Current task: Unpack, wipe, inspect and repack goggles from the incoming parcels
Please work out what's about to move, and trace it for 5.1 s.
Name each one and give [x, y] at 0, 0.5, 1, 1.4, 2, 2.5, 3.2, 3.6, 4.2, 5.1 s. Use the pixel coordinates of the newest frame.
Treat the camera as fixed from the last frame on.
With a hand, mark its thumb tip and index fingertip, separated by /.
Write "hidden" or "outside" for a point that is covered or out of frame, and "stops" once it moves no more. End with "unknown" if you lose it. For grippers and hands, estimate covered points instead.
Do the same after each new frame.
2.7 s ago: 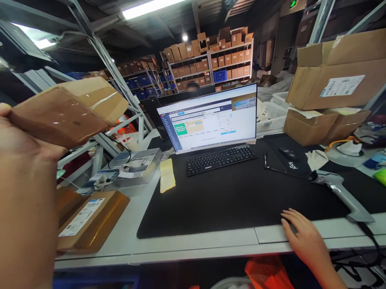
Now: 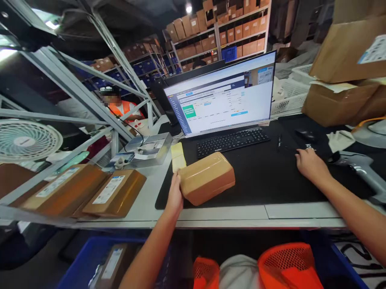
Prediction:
small taped cardboard parcel: [206, 178] [214, 181] [212, 177] [210, 177] [184, 198] [177, 195] [211, 169] [211, 168] [210, 168] [212, 172]
slim black utility knife: [299, 154] [260, 166] [251, 179] [247, 169] [213, 159] [178, 181] [241, 191] [239, 181] [245, 182] [244, 180]
left hand: [178, 173]/[183, 169] [215, 190]/[229, 162] [233, 196]/[230, 167] [231, 195]/[233, 170] [165, 197]/[160, 185] [152, 181]/[159, 181] [222, 187]/[210, 166] [227, 184]/[220, 168] [227, 187]/[220, 170] [199, 172]/[190, 159]
right hand: [296, 154]/[297, 151] [270, 172]/[267, 166] [257, 190]/[252, 182] [259, 167]/[257, 163] [212, 161]/[213, 165] [199, 175]/[196, 180] [255, 196]/[251, 190] [251, 186]/[247, 181] [257, 184]/[252, 180] [249, 182]/[247, 185]

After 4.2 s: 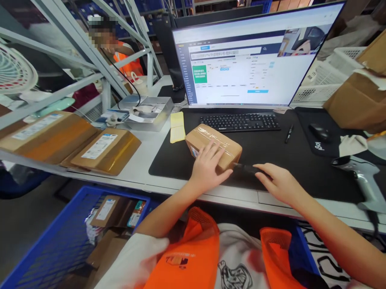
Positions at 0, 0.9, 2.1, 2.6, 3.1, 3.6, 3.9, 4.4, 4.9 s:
small taped cardboard parcel: [213, 147] [213, 151] [217, 151] [223, 154] [222, 151] [222, 152] [226, 149] [220, 151] [234, 141]
slim black utility knife: [250, 169] [249, 165] [257, 147] [255, 143] [288, 154] stops
white and gray goggles box: hidden hidden hidden hidden [219, 142] [223, 150] [223, 150] [223, 150] [230, 134]
left hand: [228, 170]/[224, 151] [200, 149]/[193, 133] [206, 165]/[209, 159] [215, 144]/[223, 130] [212, 126]/[218, 127] [208, 122]/[214, 120] [218, 163]/[216, 165] [188, 178]/[182, 158] [218, 164]/[206, 137]
right hand: [258, 172]/[253, 167] [253, 169]/[248, 171] [258, 153]/[256, 145] [253, 145]/[252, 138] [240, 149]/[244, 140] [254, 177]/[250, 168] [234, 143]/[233, 149] [267, 162]/[259, 156] [250, 175]/[247, 160]

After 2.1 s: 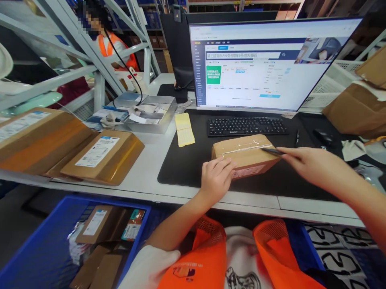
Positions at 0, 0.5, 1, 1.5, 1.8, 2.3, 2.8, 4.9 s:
small taped cardboard parcel: [246, 157] [244, 159] [241, 156] [243, 157] [253, 154] [242, 156] [259, 146] hidden
slim black utility knife: [274, 152] [271, 147] [307, 159] stops
white and gray goggles box: hidden hidden [244, 147] [248, 156] [248, 156] [248, 156] [253, 139] [253, 161]
left hand: [233, 172]/[235, 165] [239, 149]/[244, 134] [235, 130]/[238, 131] [230, 126]/[234, 123] [251, 170]/[243, 172] [213, 186]/[205, 165] [249, 171]/[228, 141] [260, 175]/[241, 140]
right hand: [284, 158]/[278, 150] [277, 150]/[271, 143] [266, 154]/[267, 145] [282, 183]/[276, 174] [270, 149]/[261, 155] [289, 167]/[278, 160] [275, 181]/[266, 165] unknown

